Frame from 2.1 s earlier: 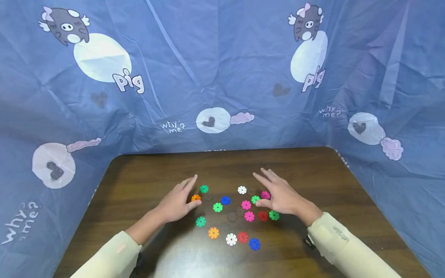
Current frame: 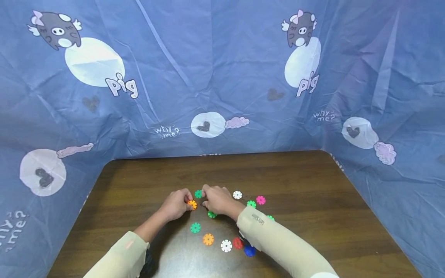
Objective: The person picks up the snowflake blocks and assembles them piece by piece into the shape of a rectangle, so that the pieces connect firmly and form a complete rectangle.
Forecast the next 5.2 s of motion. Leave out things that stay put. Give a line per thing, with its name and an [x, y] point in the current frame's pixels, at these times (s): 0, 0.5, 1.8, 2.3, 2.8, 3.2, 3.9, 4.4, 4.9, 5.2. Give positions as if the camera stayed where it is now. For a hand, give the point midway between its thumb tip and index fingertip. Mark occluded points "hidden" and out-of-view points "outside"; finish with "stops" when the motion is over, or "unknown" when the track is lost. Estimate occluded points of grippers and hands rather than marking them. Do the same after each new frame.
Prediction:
orange snowflake block: [193, 205] [196, 198] [208, 201] [213, 200] [216, 206] [215, 211] [213, 218] [213, 217] stops
brown snowflake block: [204, 202] [211, 193] [215, 196] [219, 195] [216, 199] [216, 204] [214, 211] [213, 208] stops
blue snowflake block: [220, 205] [220, 205] [220, 205] [220, 205] [220, 205] [220, 205] [219, 201] [214, 199] stops
left hand: [192, 202] [196, 193] [207, 195] [212, 195] [216, 199] [215, 201] [215, 208] [214, 207] stops
right hand: [202, 197] [207, 192] [212, 194] [216, 192] [212, 195] [213, 192] [218, 197] [212, 195] stops

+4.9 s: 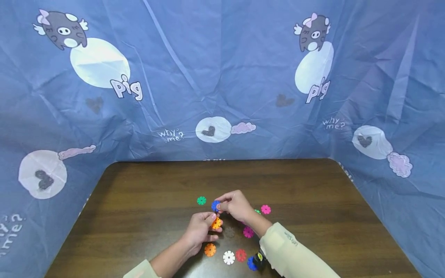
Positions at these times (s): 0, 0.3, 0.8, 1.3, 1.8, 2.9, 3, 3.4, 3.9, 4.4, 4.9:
orange snowflake block: [217, 223] [216, 223] [212, 224] [210, 225] [210, 221] [216, 216] [216, 216] [212, 215] [212, 217] [214, 215] [215, 220]
blue snowflake block: [216, 206] [216, 207] [212, 207] [208, 210] [212, 207] [220, 202] [220, 201] [219, 201] [218, 201] [219, 200] [219, 204]
white snowflake block: hidden hidden hidden [240, 204] [239, 204] [222, 191] [222, 191] [221, 191] [218, 191] [218, 192] [219, 196]
left hand: [216, 212] [217, 212] [213, 204] [208, 208] [211, 203] [219, 199] [218, 198] [216, 199] [215, 198] [218, 198] [221, 194]
right hand: [214, 202] [213, 202] [211, 199] [236, 197] [237, 202] [221, 187] [221, 188] [219, 189] [217, 190] stops

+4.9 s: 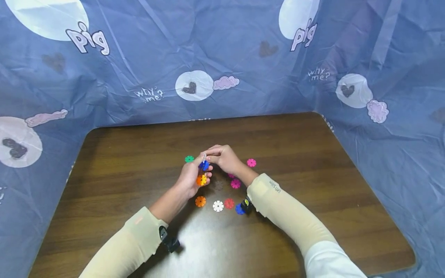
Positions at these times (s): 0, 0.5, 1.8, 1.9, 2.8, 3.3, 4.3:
pink snowflake block: [232, 175] [232, 175] [229, 171] [225, 167] [212, 156] stops
right hand: [202, 155] [221, 162] [229, 166] [223, 164] [210, 154] stops

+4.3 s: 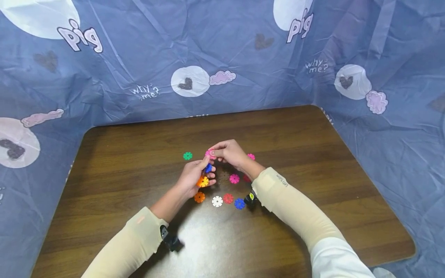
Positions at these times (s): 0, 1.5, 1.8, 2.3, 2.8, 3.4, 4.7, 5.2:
orange snowflake block: [203, 181] [201, 188] [201, 188] [203, 188] [204, 188] [206, 187] [207, 190] [210, 188]
pink snowflake block: [210, 154] [202, 159] [203, 160] stops
brown snowflake block: hidden [233, 164] [221, 157] [215, 156] stops
right hand: [208, 152] [230, 162] [215, 158] [210, 158] stops

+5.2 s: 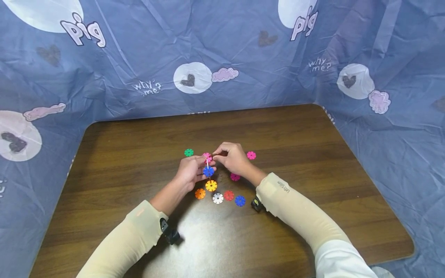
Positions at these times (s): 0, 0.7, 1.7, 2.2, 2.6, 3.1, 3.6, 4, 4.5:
orange snowflake block: [211, 185] [203, 187] [200, 188] [198, 186] [197, 184] [195, 182] [199, 191] [199, 189] [195, 185]
brown snowflake block: [210, 178] [204, 180] [201, 181] [199, 178] [197, 177] [195, 175] [199, 182] [200, 181] [197, 178]
blue snowflake block: [209, 171] [205, 172] [201, 173] [201, 171] [198, 169] [196, 168] [201, 174] [202, 174] [200, 171]
white snowflake block: [207, 164] [205, 164] [203, 166] [202, 164] [199, 162] [196, 160] [202, 166] stops
pink snowflake block: [207, 158] [207, 158] [205, 160] [205, 157] [202, 156] [198, 154] [204, 160] stops
brown snowflake block: [216, 154] [215, 156] [211, 158] [213, 157] [220, 160] [215, 144] [213, 147] [209, 149] [210, 149]
right hand: [211, 156] [212, 158] [208, 159] [209, 159] [217, 160] [213, 143] [209, 145] stops

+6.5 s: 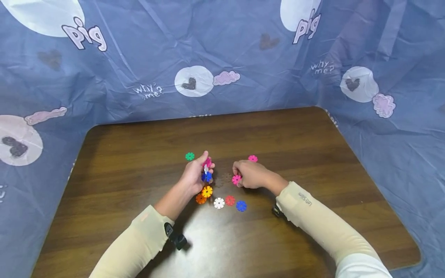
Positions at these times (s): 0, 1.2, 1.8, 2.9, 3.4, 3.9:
orange snowflake block: [207, 192] [210, 199] [210, 200] [203, 202] stops
brown snowflake block: [207, 184] [209, 192] [210, 192] [203, 194] stops
blue snowflake block: [207, 177] [210, 183] [210, 184] [203, 186] stops
white snowflake block: [207, 169] [209, 175] [209, 176] [202, 179] stops
pink snowflake block: [208, 163] [211, 168] [211, 170] [204, 172] stops
pink snowflake block: [236, 179] [210, 153] [208, 155] [202, 158] stops
brown snowflake block: hidden hidden hidden [225, 173] [223, 157] [217, 157]
right hand: [235, 178] [209, 150] [208, 152] [224, 177] [215, 159] [210, 158]

